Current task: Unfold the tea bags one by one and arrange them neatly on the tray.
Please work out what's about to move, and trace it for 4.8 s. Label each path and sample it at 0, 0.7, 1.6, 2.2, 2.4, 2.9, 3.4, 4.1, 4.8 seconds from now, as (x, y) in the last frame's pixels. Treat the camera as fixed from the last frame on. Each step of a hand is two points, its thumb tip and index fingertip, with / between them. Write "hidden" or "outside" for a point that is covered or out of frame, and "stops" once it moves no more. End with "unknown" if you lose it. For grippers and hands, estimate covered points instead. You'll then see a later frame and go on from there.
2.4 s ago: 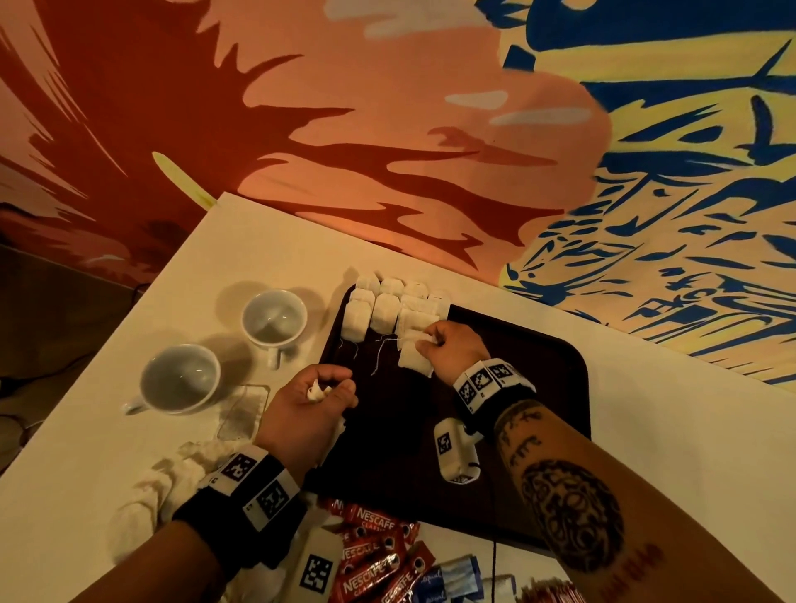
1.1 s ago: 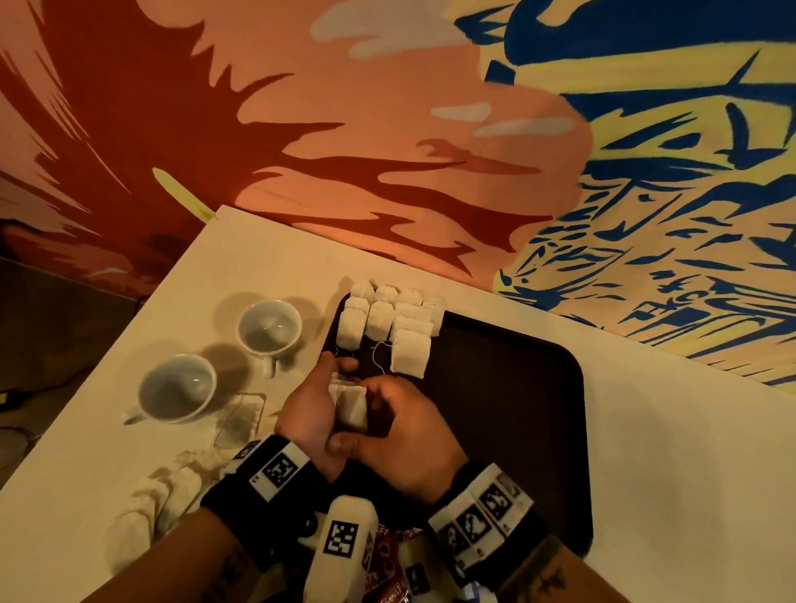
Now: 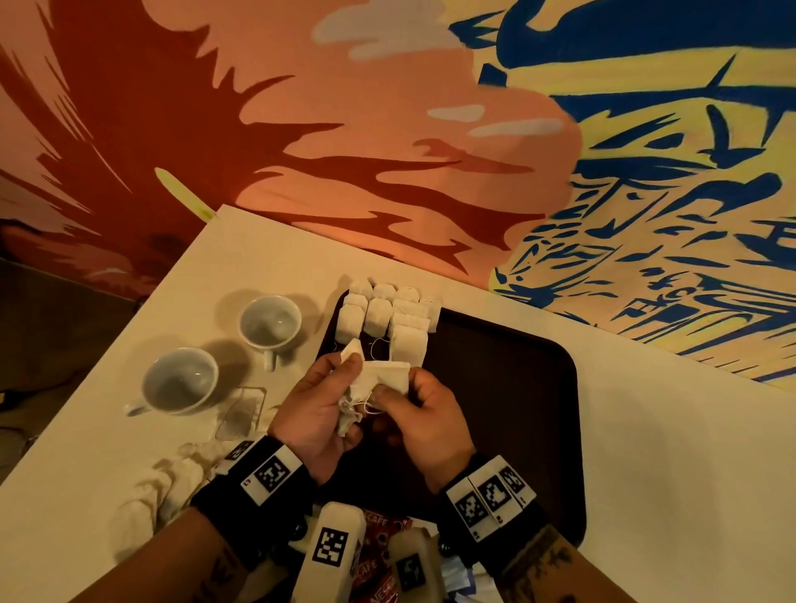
square white tea bag: (379, 378) (406, 358) (403, 385) (405, 366) (405, 364) (402, 362) (399, 357) stops
rounded white tea bag: hidden hidden hidden hidden hidden hidden (367, 388) (408, 396) (372, 350)
small bunch of white tea bags: (347, 416) (347, 430) (331, 392) (302, 374) (303, 378) (313, 378) (350, 429) (355, 405) hidden
left hand: (359, 352)/(359, 364) (373, 366)/(375, 357) (359, 386)/(360, 384) (335, 362)/(331, 377) (335, 367)/(331, 381) (342, 363)/(339, 383) (336, 343)/(381, 372) (388, 388)/(390, 401) (301, 372)/(314, 380)
right hand: (376, 386)/(376, 375) (395, 367)/(401, 356) (406, 370)/(404, 369) (410, 350)/(413, 351) (407, 348)/(412, 349) (404, 352)/(413, 349) (352, 402)/(346, 362) (414, 396)/(417, 374) (374, 345)/(379, 343)

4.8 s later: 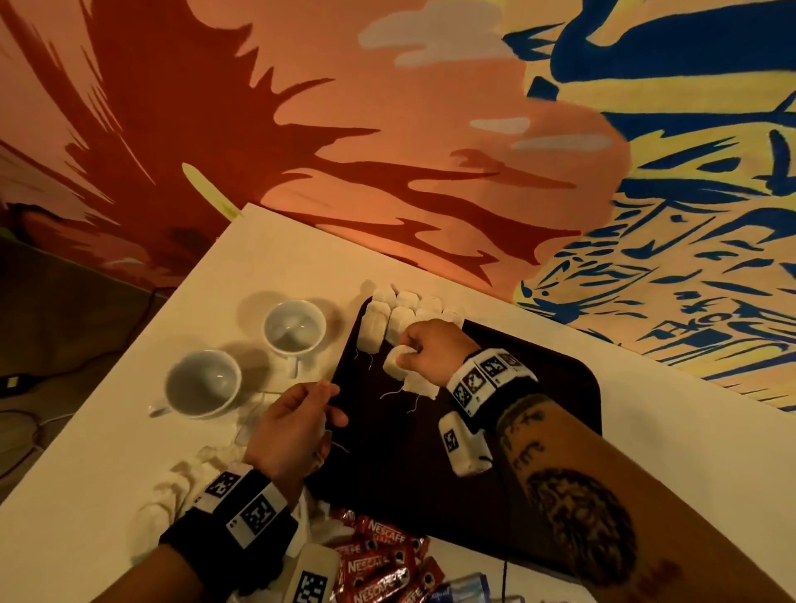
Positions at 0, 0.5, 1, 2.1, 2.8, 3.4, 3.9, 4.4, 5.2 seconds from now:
rounded white tea bag: (397, 362) (393, 347) (396, 340) stops
square white tea bag: hidden hidden hidden (443, 415) (426, 424) (416, 400) (419, 392) stops
rounded white tea bag: hidden hidden hidden hidden hidden hidden (350, 417) (413, 421) (414, 428)
left hand: (326, 382)/(339, 390) (329, 373)/(344, 382) (342, 359)/(360, 371) (440, 422)/(447, 420) (408, 419)/(408, 423) (361, 399)/(366, 404) (335, 369)/(374, 395) (405, 409)/(416, 396) (417, 433)/(412, 411)
right hand: (397, 356)/(402, 354) (397, 338)/(398, 334) (385, 338)/(387, 337) (444, 436)/(449, 433) (436, 410)/(434, 407) (423, 386)/(428, 389) (432, 378)/(442, 372) (400, 426)/(406, 423) (426, 429)/(415, 422)

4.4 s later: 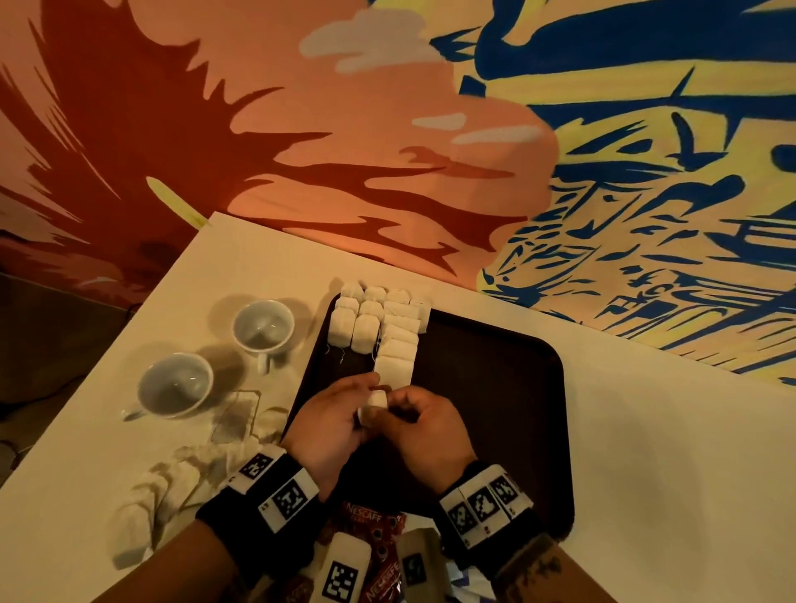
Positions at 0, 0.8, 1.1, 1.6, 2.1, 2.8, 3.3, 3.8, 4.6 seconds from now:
rounded white tea bag: (377, 402) (375, 402) (372, 409) (360, 356) (363, 353) (364, 344) stops
large bunch of white tea bags: hidden hidden hidden hidden hidden (183, 520) (221, 514) (203, 481) (212, 413)
left hand: (370, 392)/(381, 380) (381, 412)/(375, 392) (365, 409)/(362, 407) (299, 412)/(303, 407) (278, 411)/(286, 407) (207, 527)/(202, 502) (227, 545)/(225, 490) (231, 475)/(194, 495) (223, 341)/(234, 372)
right hand: (365, 408)/(372, 406) (386, 405)/(377, 402) (372, 401)/(364, 398) (356, 345)/(361, 343) (364, 340)/(368, 332) (354, 467)/(359, 459) (361, 485)/(365, 473) (377, 477)/(370, 473) (290, 446)/(278, 446)

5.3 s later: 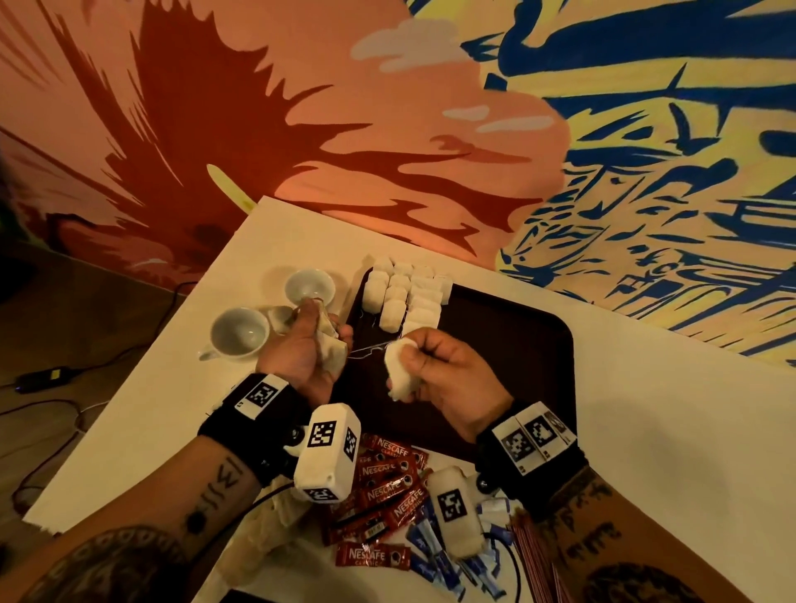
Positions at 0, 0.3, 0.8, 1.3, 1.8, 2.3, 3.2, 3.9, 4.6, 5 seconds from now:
large bunch of white tea bags: (327, 342) (340, 346) (349, 360) (383, 331) (341, 329) (298, 322) (352, 340) (383, 355) (341, 364) (328, 353)
rounded white tea bag: (400, 368) (418, 321) (444, 319) (412, 304) (388, 322) (364, 319) (370, 302) stops
rounded white tea bag: hidden hidden hidden hidden hidden hidden (336, 317) (404, 318) (386, 349) (379, 343)
left hand: (316, 293)/(332, 309) (329, 300)/(343, 314) (358, 294)/(358, 326) (422, 324)/(418, 313) (374, 317)/(373, 322) (325, 321)/(321, 336) (364, 323)/(362, 333) (402, 329)/(401, 322) (355, 338)/(358, 345) (335, 338)/(333, 343)
right hand: (396, 350)/(395, 354) (434, 304)/(421, 307) (453, 305)/(450, 306) (417, 304)/(419, 300) (391, 312)/(392, 312) (365, 310)/(369, 309) (365, 282)/(365, 277) (409, 319)/(410, 328) (387, 332)/(384, 332) (381, 326)/(382, 328)

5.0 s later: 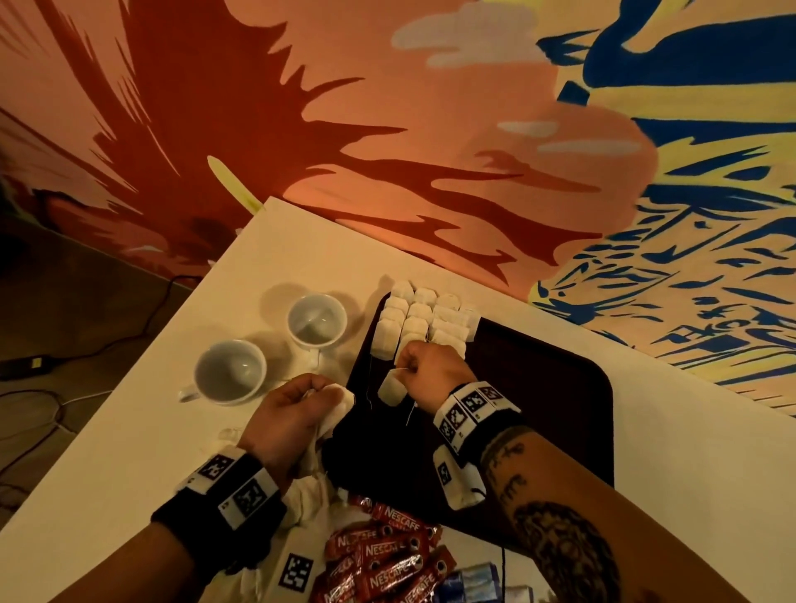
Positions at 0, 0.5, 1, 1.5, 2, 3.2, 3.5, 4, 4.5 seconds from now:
large bunch of white tea bags: (335, 410) (350, 399) (368, 413) (408, 438) (342, 436) (312, 397) (327, 394) (374, 431) (320, 487)
rounded white tea bag: (393, 387) (404, 367) (411, 365) stops
rounded white tea bag: hidden hidden (387, 384) (441, 404) (401, 397) (378, 355) (378, 349) stops
rounded white tea bag: hidden hidden hidden hidden hidden (347, 405) (365, 401) (420, 437) (391, 422)
left hand: (344, 390)/(342, 397) (360, 379)/(358, 384) (389, 384)/(382, 394) (431, 412)/(434, 407) (344, 412)/(355, 422) (342, 388)/(339, 394) (362, 379)/(355, 385) (411, 422)/(412, 428) (327, 392)/(331, 429)
right hand: (397, 367)/(398, 369) (409, 350)/(404, 342) (396, 372)/(395, 392) (443, 394)/(442, 389) (409, 388)/(405, 388) (379, 343)/(384, 333) (364, 350)/(370, 367) (424, 415)/(420, 415) (390, 406)/(392, 403)

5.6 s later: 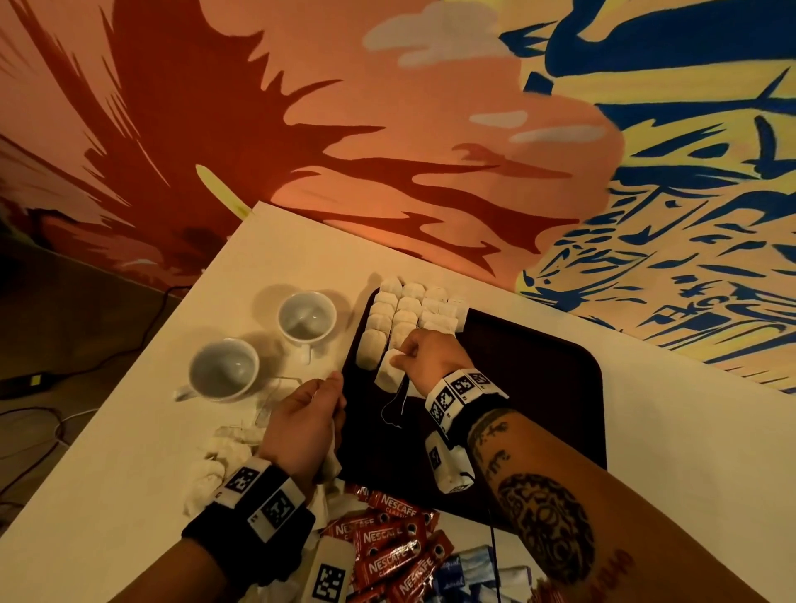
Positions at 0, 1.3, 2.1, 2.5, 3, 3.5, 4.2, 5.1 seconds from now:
large bunch of white tea bags: (332, 458) (376, 417) hidden hidden hidden hidden hidden hidden
rounded white tea bag: hidden (415, 412) (362, 370) stops
rounded white tea bag: hidden hidden (292, 395) (316, 395) (366, 415) (416, 427) (378, 427) (389, 385)
left hand: (338, 372)/(341, 404) (410, 411)/(416, 415) (299, 395)/(314, 394) (332, 398)/(328, 385) (379, 421)/(382, 413) (421, 433)/(424, 430) (352, 412)/(359, 409) (255, 467)/(262, 458)
right hand: (392, 357)/(403, 353) (417, 418)/(418, 387) (367, 355)/(367, 356) (367, 353)/(371, 347) (373, 406)/(372, 403) (408, 433)/(410, 406) (379, 417)/(375, 418) (390, 376)/(399, 357)

